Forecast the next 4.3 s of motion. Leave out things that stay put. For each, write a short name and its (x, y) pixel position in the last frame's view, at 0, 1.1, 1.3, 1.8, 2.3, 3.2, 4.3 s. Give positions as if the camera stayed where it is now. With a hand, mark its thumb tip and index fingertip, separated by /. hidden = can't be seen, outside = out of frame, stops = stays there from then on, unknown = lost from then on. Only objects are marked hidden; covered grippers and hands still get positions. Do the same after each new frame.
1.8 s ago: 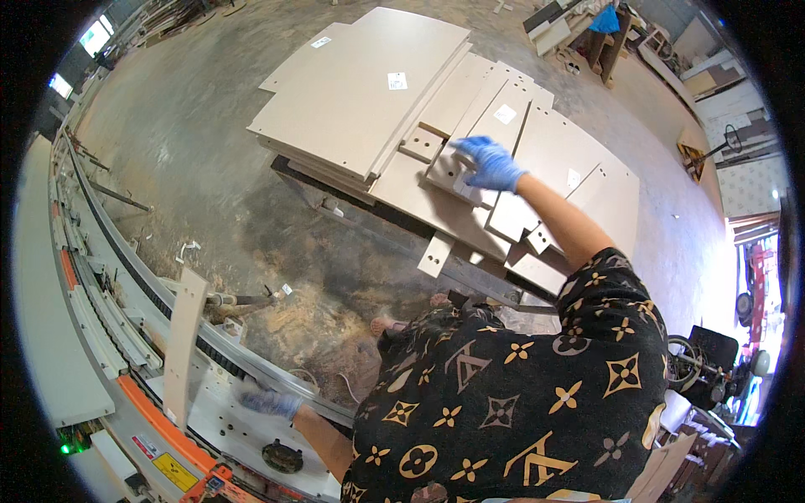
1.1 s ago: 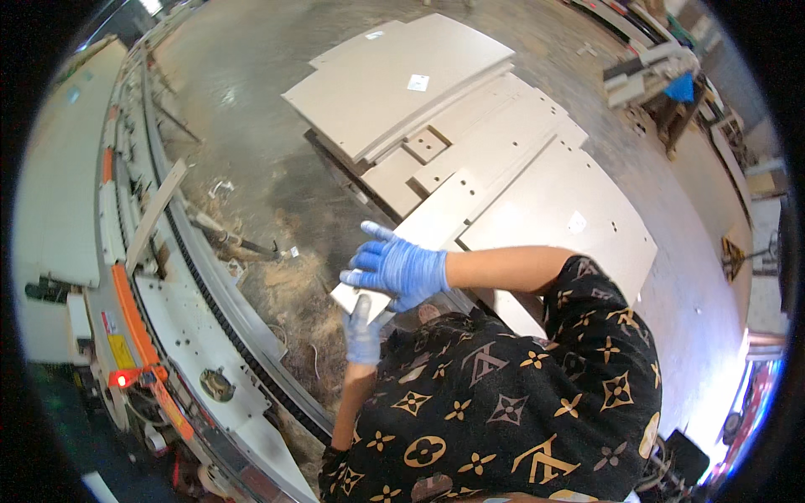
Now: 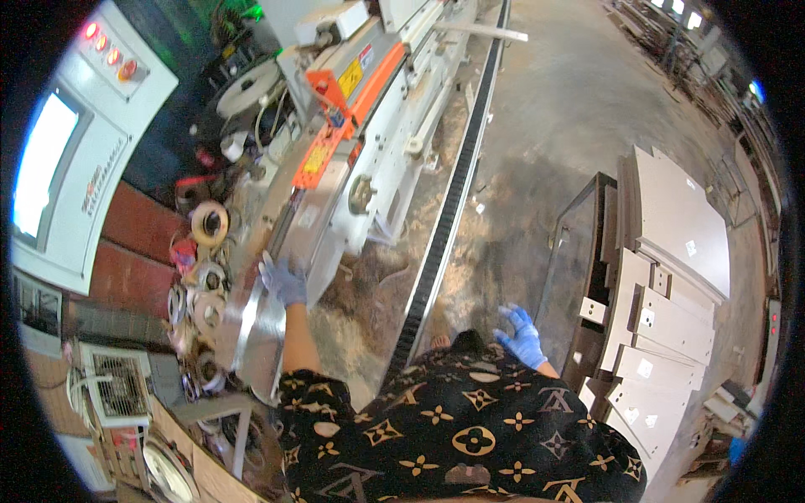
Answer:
medium beige board with label and holes: (674, 324) (674, 324) (672, 331) (673, 330) (671, 330) (668, 322) (653, 338)
left hand: (299, 263)/(285, 255) (395, 218)/(380, 204) (450, 264)/(445, 246) (514, 303)/(512, 285) (524, 312)/(523, 296) (612, 348)/(609, 347) (634, 339)/(629, 336)
right hand: (496, 334)/(503, 310) (597, 363)/(624, 333) (607, 361)/(625, 336) (621, 324)/(642, 292) (627, 312)/(639, 294) (633, 300)/(629, 301) (674, 357)/(671, 352)

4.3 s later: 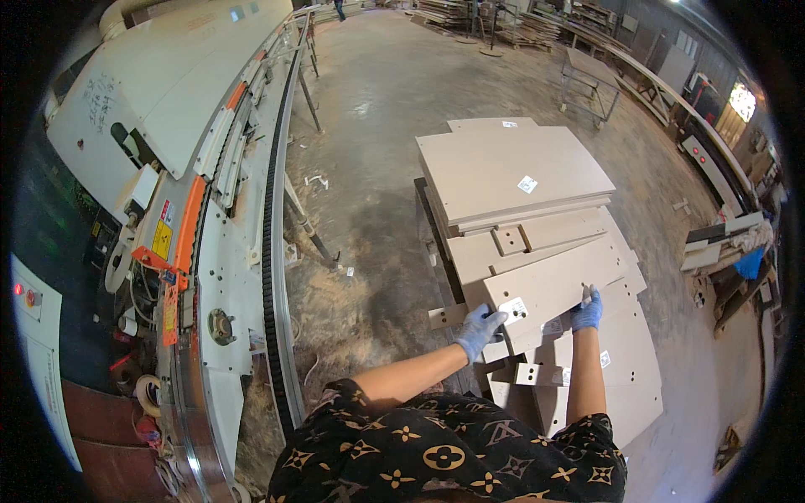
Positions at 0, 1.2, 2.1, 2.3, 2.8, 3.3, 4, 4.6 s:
medium beige board with label and holes: (556, 284) (179, 393) hidden hidden hidden hidden hidden hidden
short narrow beige strip with holes: (572, 362) hidden (576, 375) (580, 374) (441, 381) (217, 376) (181, 370) (181, 369)
left hand: (506, 314)/(503, 313) (223, 438)/(206, 440) (319, 363)/(302, 345) (405, 377)/(399, 355) (393, 405)/(392, 376) (233, 431)/(214, 426) (197, 404)/(182, 400) (195, 394)/(182, 391)
right hand: (589, 286)/(584, 283) (206, 397)/(210, 385) (552, 384)/(567, 351) (568, 383)/(578, 356) (441, 394)/(434, 362) (333, 404)/(318, 381) (359, 403)/(357, 380) (367, 405)/(368, 384)

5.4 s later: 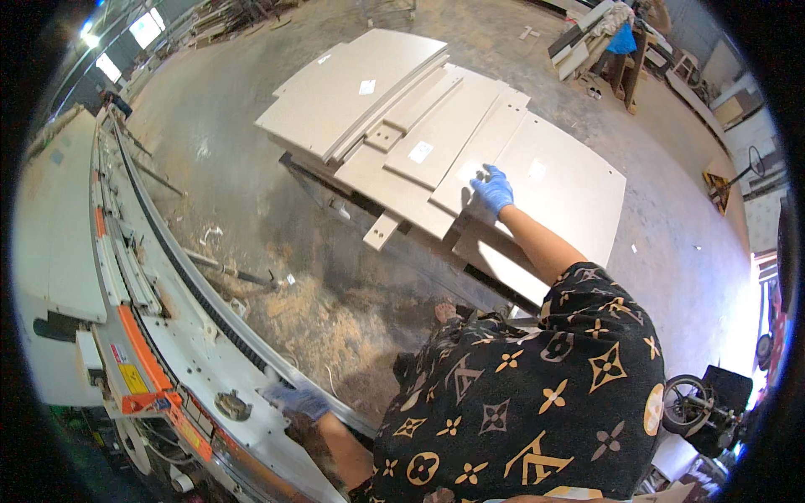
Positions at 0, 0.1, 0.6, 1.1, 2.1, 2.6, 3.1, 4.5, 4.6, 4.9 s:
long narrow beige strip with label: (478, 156) (478, 159) (472, 169) (470, 233) (253, 474) (235, 464) (211, 438) hidden hidden hidden
long beige board with label: (440, 132) (440, 132) (440, 132) (440, 132) (440, 132) (440, 132) (440, 132) (453, 142) (453, 143) (446, 172)
left hand: (291, 373)/(266, 377) (321, 350)/(292, 346) (394, 303)/(373, 280) (401, 301)/(384, 260) (306, 500)/outside (280, 483)/(272, 493) (233, 447)/(222, 455) (414, 208)/(391, 195) (412, 212)/(390, 202) (393, 246)/(384, 244)
right hand: (472, 179)/(481, 166) (464, 192)/(463, 171) (464, 213)/(435, 191) (420, 291)/(395, 265) (380, 340)/(367, 327) (374, 341)/(362, 327) (416, 260)/(410, 240) (445, 213)/(459, 187) (439, 223)/(452, 199) (421, 299)/(413, 285)

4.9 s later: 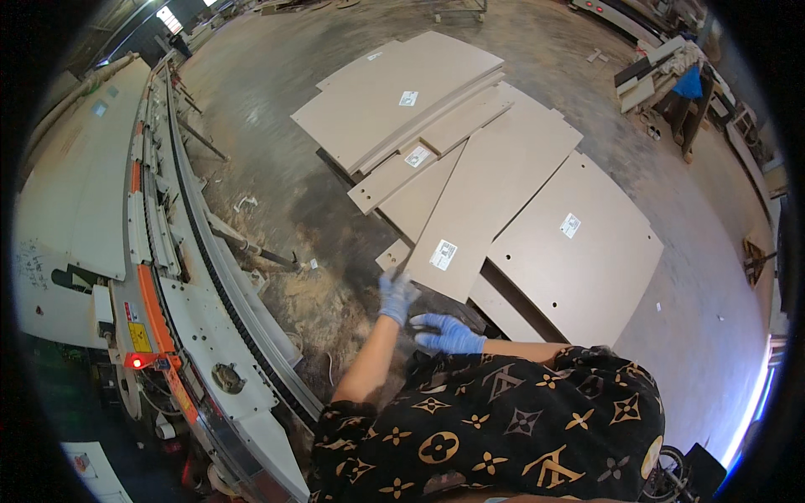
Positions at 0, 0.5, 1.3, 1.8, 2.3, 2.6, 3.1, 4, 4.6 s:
long beige board with label: (481, 204) (448, 266) (250, 447) (215, 440) (195, 387) hidden hidden hidden hidden
beige slat with label and corner holes: (421, 153) (421, 153) (421, 153) (421, 153) (421, 153) (376, 181) (275, 308) (198, 473) (199, 458)
left hand: (410, 269)/(403, 263) (380, 319)/(387, 308) (287, 489)/outside (272, 449)/(255, 457) (234, 411)/(219, 416) (270, 360)/(254, 356) (368, 350)/(332, 325) (289, 461)/(280, 472) (252, 458)/(242, 467)
right hand: (422, 334)/(419, 316) (437, 364)/(428, 357) (247, 410)/(251, 415) (236, 423)/(236, 414) (378, 273)/(380, 278) (375, 205)/(373, 215) (365, 316)/(363, 317) (297, 400)/(291, 393) (339, 373)/(335, 370)

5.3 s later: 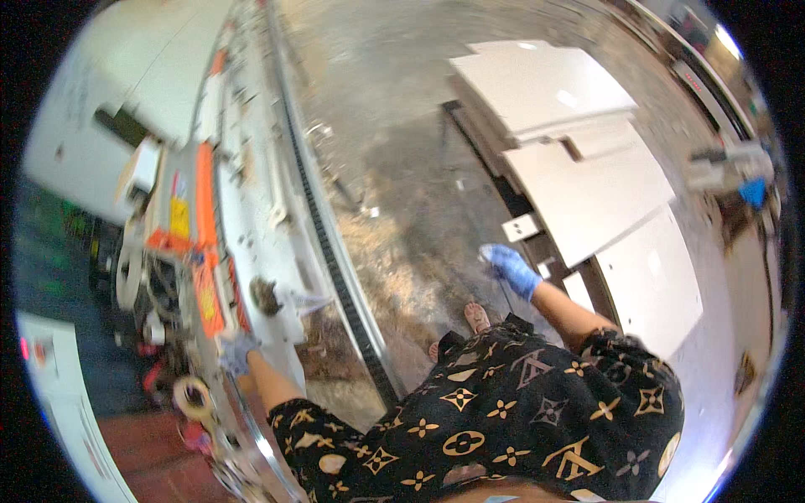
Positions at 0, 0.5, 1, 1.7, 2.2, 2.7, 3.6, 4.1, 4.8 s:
large beige panel with label: (543, 88) (548, 95) (547, 97) (461, 239) (314, 379) (285, 383) (264, 286) (240, 73) (240, 73)
large beige panel with label: hidden hidden hidden (539, 90) (539, 90) (539, 90) (539, 90) (534, 110) (421, 255)
left hand: (234, 334)/(219, 346) (308, 337)/(286, 337) (324, 358)/(303, 355) (379, 322)/(379, 315) (360, 468)/(359, 461) (335, 471)/(335, 457) (276, 397)/(281, 384) (323, 360)/(313, 353) (354, 356)/(348, 348)
right hand: (483, 255)/(478, 252) (502, 137)/(512, 142) (540, 139)/(550, 144) (535, 235)/(517, 236) (353, 321)/(347, 327) (345, 335)/(331, 329) (449, 157)/(436, 174) (500, 164)/(489, 172) (499, 253)/(487, 252)

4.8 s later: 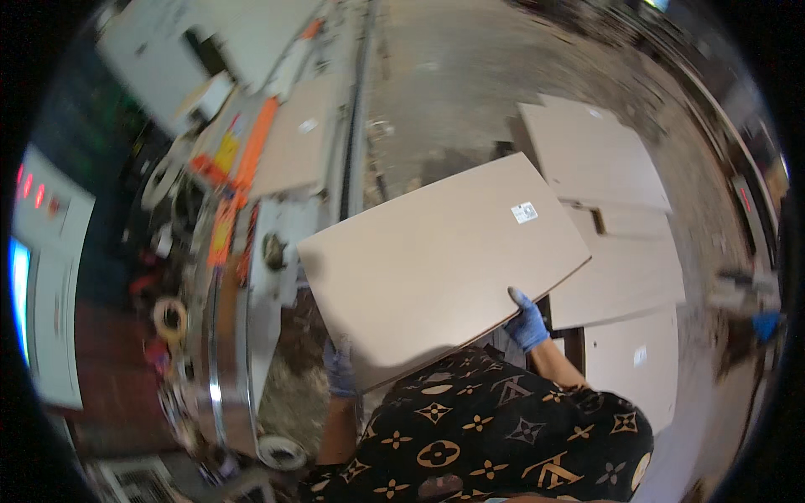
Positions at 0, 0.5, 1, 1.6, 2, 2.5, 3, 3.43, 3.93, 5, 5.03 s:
large beige panel with label: (440, 264) (285, 366) (250, 357) (248, 342) (255, 312) (273, 251) (294, 131) stops
large beige panel with corner holes: (591, 157) (591, 157) (591, 157) (591, 157) (591, 157) (591, 157) (607, 155) (561, 222) (445, 266) (273, 336) (274, 334)
left hand: (342, 335)/(340, 326) (315, 454)/(311, 449) (286, 435)/(290, 423) (286, 428)/(289, 418) (281, 405)/(289, 395) (254, 339)/(265, 330) (273, 343)/(276, 339) (435, 286)/(441, 281) (356, 319)/(353, 311) (282, 422)/(290, 405) (283, 422)/(291, 405)
right hand: (512, 290)/(501, 285) (355, 320)/(344, 324) (314, 343)/(310, 343) (316, 331)/(315, 334) (310, 303)/(313, 305) (407, 211)/(402, 213) (563, 183)/(557, 185) (505, 302)/(496, 303) (521, 300)/(505, 297) (324, 311)/(315, 309) (324, 311)/(316, 308)

